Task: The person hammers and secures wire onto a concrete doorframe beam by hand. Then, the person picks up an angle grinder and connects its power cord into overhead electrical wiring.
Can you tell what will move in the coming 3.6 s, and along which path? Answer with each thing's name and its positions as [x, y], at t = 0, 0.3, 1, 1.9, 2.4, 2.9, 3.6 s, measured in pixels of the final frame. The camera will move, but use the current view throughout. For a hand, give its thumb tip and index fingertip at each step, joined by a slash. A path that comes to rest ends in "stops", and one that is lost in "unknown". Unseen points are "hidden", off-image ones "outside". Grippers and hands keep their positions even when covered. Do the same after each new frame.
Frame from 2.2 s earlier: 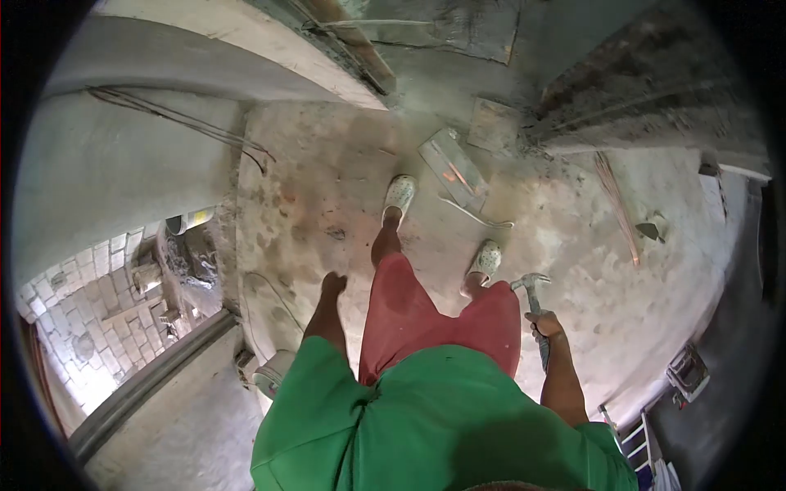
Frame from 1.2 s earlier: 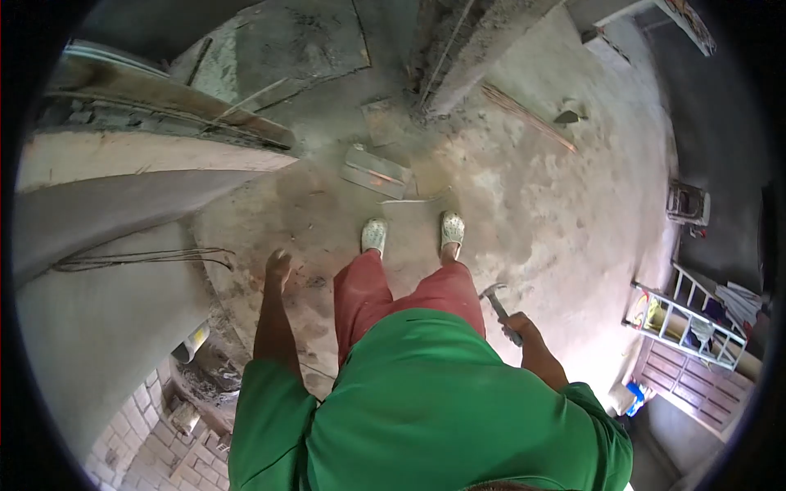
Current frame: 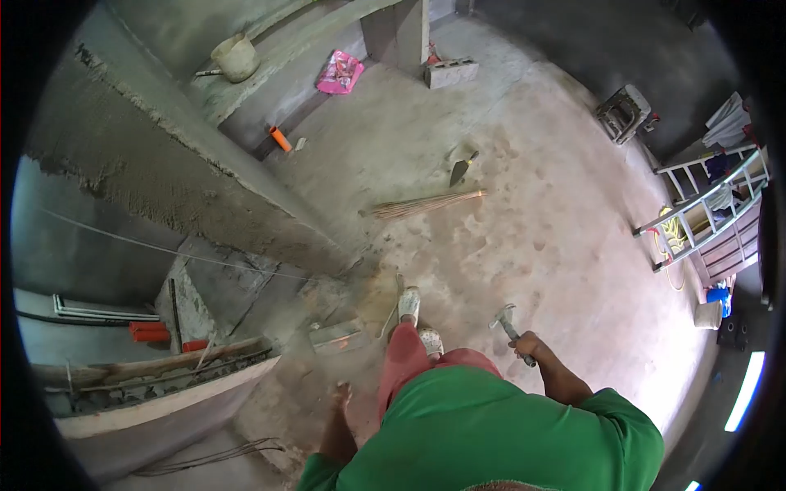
claw hammer: [513, 334] [470, 254] [340, 93] [218, 58] stops
left hand: [344, 375]/[345, 373] [409, 280]/[406, 266] [358, 69]/[357, 71] [219, 74]/[212, 76] [223, 68]/[220, 76] unknown
right hand: [510, 343]/[515, 349] [474, 271]/[478, 270] [505, 128]/[505, 130] [461, 62]/[465, 68] [425, 20]/[428, 23] unknown

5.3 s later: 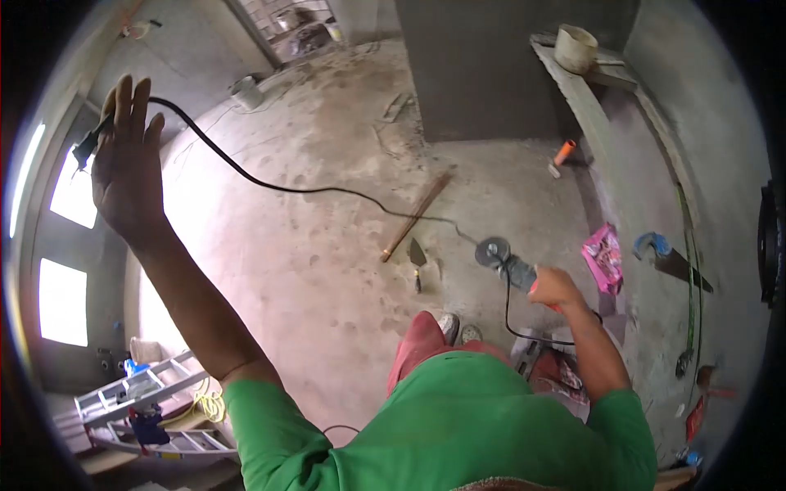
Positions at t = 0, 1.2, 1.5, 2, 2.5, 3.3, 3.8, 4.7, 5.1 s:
red and black corded angle grinder: [518, 271] [357, 219] [321, 160] [266, 81] [267, 66] [252, 43] [228, 56] [207, 62] [200, 69]
left hand: [108, 131]/[121, 89] [140, 189]/[148, 186] [156, 174]/[163, 172] [188, 118]/[193, 118] [196, 82]/[203, 82] [171, 64]/[172, 65] [142, 52]/[142, 54] [119, 46]/[119, 45] [111, 47]/[111, 45]
right hand: [535, 297]/[541, 280] [356, 227]/[364, 226] [324, 170]/[325, 170] [263, 83]/[269, 85] [263, 69]/[266, 70] [254, 42]/[255, 43] [228, 56]/[229, 57] [207, 63]/[208, 63] [201, 65]/[203, 65]

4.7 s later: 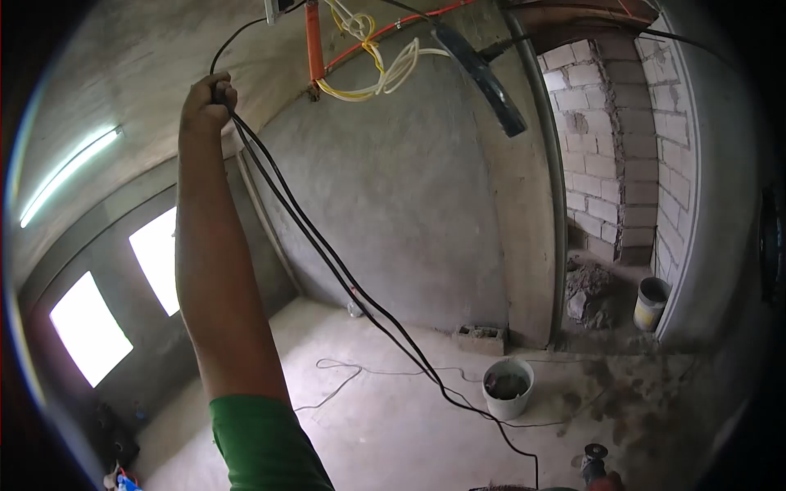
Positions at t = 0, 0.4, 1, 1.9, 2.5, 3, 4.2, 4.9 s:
red and black corded angle grinder: [596, 470] [565, 484] [577, 483] [571, 480] [583, 472] [597, 465] hidden hidden
black power strip with extension cord: [480, 80] [480, 80] [480, 80] [480, 80] [464, 89] [519, 190] [681, 443] hidden
left hand: [222, 73]/[225, 72] [206, 63]/[211, 55] [202, 52]/[207, 48] outside outside outside [653, 379]/[654, 374] [691, 455]/[694, 449]
right hand: [595, 474]/[594, 470] [570, 466]/[571, 462] [561, 462]/[565, 458] [565, 460]/[571, 455] [574, 456]/[579, 452] [589, 457]/[593, 455] unknown

